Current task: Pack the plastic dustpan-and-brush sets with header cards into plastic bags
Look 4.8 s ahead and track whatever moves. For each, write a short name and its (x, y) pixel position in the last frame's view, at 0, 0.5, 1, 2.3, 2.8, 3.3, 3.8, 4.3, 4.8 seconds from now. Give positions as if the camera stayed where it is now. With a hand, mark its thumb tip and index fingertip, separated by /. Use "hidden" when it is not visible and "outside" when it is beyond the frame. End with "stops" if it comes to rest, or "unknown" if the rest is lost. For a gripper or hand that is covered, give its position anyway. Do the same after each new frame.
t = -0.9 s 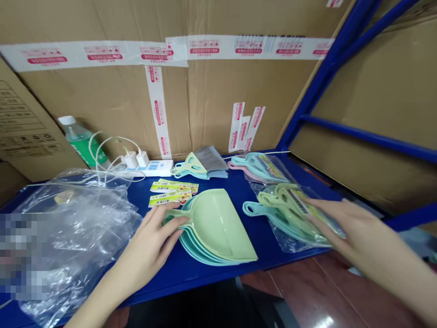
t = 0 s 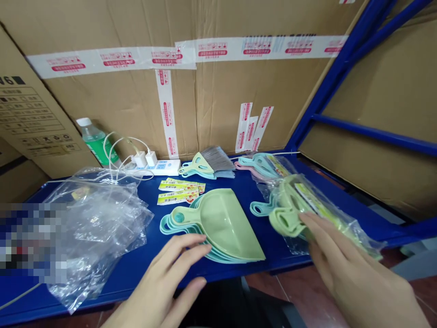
green dustpan: (307, 213) (195, 253) (179, 266) (117, 288) (142, 268) (185, 244) (217, 220) (209, 223) (196, 241)
green brush with grey bristles: (309, 210) (193, 246) (178, 258) (120, 273) (134, 260) (172, 239) (208, 211) (198, 214) (181, 237)
yellow header card: (321, 206) (211, 228) (198, 240) (160, 192) stops
clear plastic bag: (322, 215) (200, 254) (188, 265) (129, 273) (162, 268) (142, 303) (88, 231) (94, 226) (94, 226)
left hand: (196, 281)/(211, 248) (152, 288)/(158, 235) (129, 304)/(137, 242) outside/(59, 288) (82, 308)/(104, 255) (97, 275)/(109, 293) (54, 234)/(58, 224) (17, 273)/(40, 239) (149, 277)/(144, 236)
right hand: (314, 247)/(290, 212) (232, 229)/(210, 225) (207, 222)/(206, 224) (165, 179)/(164, 179) (166, 218)/(173, 224) (190, 207)/(207, 210) (228, 204)/(240, 200) (224, 202)/(229, 205) (216, 206)/(211, 208)

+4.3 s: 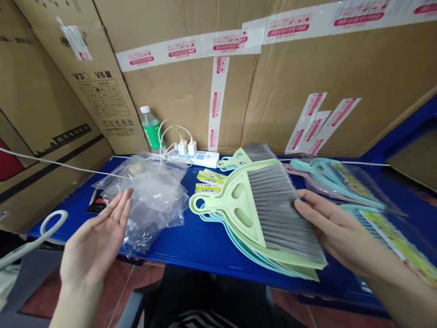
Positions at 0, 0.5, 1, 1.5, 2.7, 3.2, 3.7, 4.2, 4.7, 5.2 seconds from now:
green dustpan: (261, 219) (250, 232) (250, 212) (246, 207) (280, 224) (286, 224) stops
green brush with grey bristles: (261, 205) (250, 223) (256, 203) (346, 241) (253, 155) stops
teal dustpan: (335, 181) (335, 181) (335, 181) (335, 181) (335, 181) (335, 181) (335, 170) (344, 163) (288, 197) (212, 209)
teal brush with blue bristles: (338, 179) (338, 179) (338, 179) (338, 179) (338, 179) (338, 179) (339, 169) (346, 163) (289, 189) (214, 202)
yellow header card: (354, 182) (354, 182) (354, 182) (354, 182) (354, 182) hidden hidden hidden (288, 181) (233, 193)
clear plastic bag: (358, 186) (358, 186) (358, 186) (358, 186) (358, 186) (358, 186) (361, 183) (362, 179) (293, 191) (221, 216)
left hand: (107, 214)/(117, 195) (198, 250)/(195, 213) (222, 241)/(223, 219) (215, 236)/(217, 217) (238, 215)/(244, 200) (238, 209)/(247, 198) (235, 208)/(245, 199) (231, 209)/(243, 201) (227, 254)/(214, 191) (168, 244)/(176, 247)
right hand: (289, 201)/(287, 206) (278, 203)/(263, 204) (246, 245)/(250, 248) (319, 243)/(347, 279) (245, 163)/(250, 158) unknown

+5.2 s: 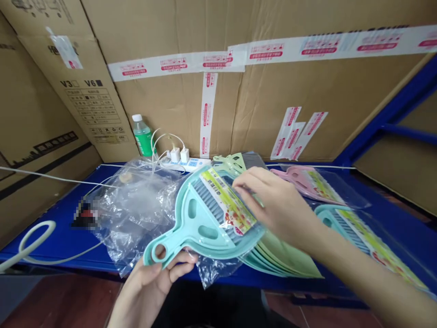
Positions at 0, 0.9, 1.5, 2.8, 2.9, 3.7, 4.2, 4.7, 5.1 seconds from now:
teal dustpan: (208, 217) (186, 224) (149, 225) hidden hidden hidden (249, 226) (236, 208) (234, 210)
teal brush with blue bristles: (210, 210) (186, 216) (154, 216) (229, 193) (242, 184) (257, 197) (249, 217) (241, 196) (242, 197)
yellow header card: (227, 200) (212, 198) (215, 185) stops
clear plastic bag: (217, 223) (195, 228) (161, 224) (159, 209) (144, 199) (141, 201) stops
left hand: (165, 255)/(174, 258) (131, 275)/(142, 253) (76, 283)/(89, 256) (137, 236)/(117, 207) (123, 223)/(106, 201) (127, 231)/(108, 204) (207, 245)/(206, 219) (203, 239)/(205, 224) (199, 245)/(205, 230)
right hand: (233, 193)/(228, 200) (210, 190)/(218, 195) (211, 172)/(210, 177) (237, 174)/(242, 170) (252, 169)/(258, 163) (268, 181)/(274, 181) (258, 190)/(253, 188) (229, 241)/(224, 235) (221, 250)/(237, 259)

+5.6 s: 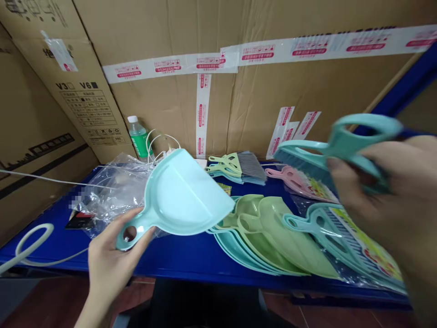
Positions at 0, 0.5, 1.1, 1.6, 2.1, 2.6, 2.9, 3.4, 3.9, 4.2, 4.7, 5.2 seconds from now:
green dustpan: (290, 232) (290, 232) (290, 232) (290, 232) (290, 232) (290, 232) (290, 232) (290, 232) (290, 232) (250, 226) (246, 223) (248, 221)
teal dustpan: (183, 196) (302, 228) (288, 227) (267, 225) (265, 224) (280, 223) (279, 223) (285, 230) (276, 220) (271, 218) (263, 214) (267, 213)
teal brush with blue bristles: (328, 157) (282, 148) (241, 161) stops
stack of nested dustpans: (253, 241) (253, 241) (253, 241) (253, 241) (253, 241) (253, 241) (253, 241) (253, 241) (253, 241) (242, 234) (240, 233) (240, 230)
left hand: (153, 223)/(148, 210) (262, 231)/(255, 211) (249, 232)/(250, 207) (228, 225)/(238, 209) (228, 226)/(237, 215) (229, 220)/(229, 223) (225, 234)/(230, 222) (204, 231)/(204, 199) (202, 231)/(202, 203) (202, 219)/(207, 207) (201, 218)/(206, 209) (204, 222)/(206, 211)
right hand: (325, 155)/(355, 185) (270, 145)/(264, 149) (241, 160)/(230, 156) (222, 165)/(222, 157) (255, 188)/(245, 179) (338, 220)/(315, 206) (305, 237)/(295, 215) (315, 235)/(295, 218) (276, 257)/(259, 226) (264, 262)/(257, 228) (259, 260)/(249, 230) (264, 256)/(253, 230)

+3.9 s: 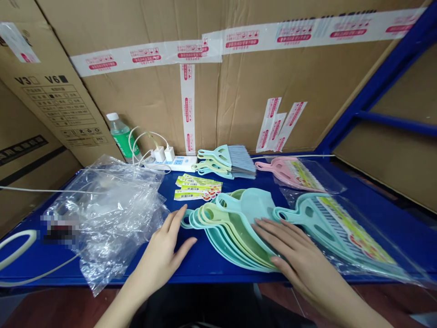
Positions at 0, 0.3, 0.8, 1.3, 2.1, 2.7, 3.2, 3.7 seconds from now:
green dustpan: (239, 230) (237, 228) (233, 225) (235, 223) (257, 254) stops
teal dustpan: (263, 219) (257, 217) (250, 213) (253, 212) (282, 254) stops
teal dustpan: (331, 228) (331, 228) (331, 228) (331, 228) (348, 223) (217, 222) (205, 227) (195, 232)
teal brush with blue bristles: (333, 224) (333, 224) (333, 224) (333, 224) (350, 220) (220, 216) (206, 222) (196, 225)
yellow header card: (354, 230) (354, 230) (354, 230) (354, 230) (371, 224) (230, 189) (221, 206) (213, 214)
clear plastic bag: (348, 235) (348, 235) (348, 235) (348, 235) (367, 234) (237, 232) (217, 236) (205, 244)
stack of nested dustpans: (230, 239) (229, 238) (227, 235) (228, 233) (261, 256) stops
left hand: (191, 234)/(189, 204) (190, 222)/(196, 207) (189, 221)/(194, 210) (192, 224)/(194, 213) (181, 227)/(182, 208) (180, 247)/(189, 219) (158, 259)/(171, 228) (146, 264)/(159, 226)
right hand: (265, 255)/(247, 225) (253, 260)/(246, 226) (249, 259)/(239, 229) (253, 255)/(242, 229) (320, 219)/(298, 207) (224, 227)/(208, 214) (226, 193)/(230, 197) (222, 201)/(225, 196)

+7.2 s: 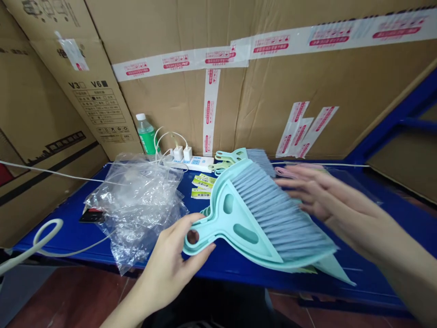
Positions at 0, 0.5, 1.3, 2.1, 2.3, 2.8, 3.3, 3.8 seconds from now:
green dustpan: (290, 246) (290, 246) (290, 246) (290, 246) (290, 246) (290, 246) (312, 236) (339, 237)
teal dustpan: (335, 269) (335, 269) (335, 269) (335, 269) (335, 269) (329, 231) (347, 237) (377, 237)
teal dustpan: (253, 220) (247, 215) (311, 227) (317, 227) (321, 232) (322, 223) (335, 226) (359, 226)
teal brush with blue bristles: (256, 211) (254, 206) (248, 149) (248, 155) stops
stack of nested dustpans: (269, 246) (269, 246) (269, 246) (269, 246) (269, 246) (269, 246) (287, 240) (313, 240)
left hand: (208, 239)/(209, 223) (205, 246)/(208, 229) (276, 228)/(265, 209) (281, 215)/(283, 206) (278, 218)/(280, 215) (210, 225)/(208, 209) (230, 229)/(227, 225) (248, 229)/(240, 222)
right hand: (298, 182)/(276, 177) (248, 238)/(249, 256) (235, 157)/(238, 153) (245, 165)/(238, 160) (263, 173)/(254, 165) (296, 245)/(284, 211) (304, 262)/(303, 216) (340, 264)/(329, 215)

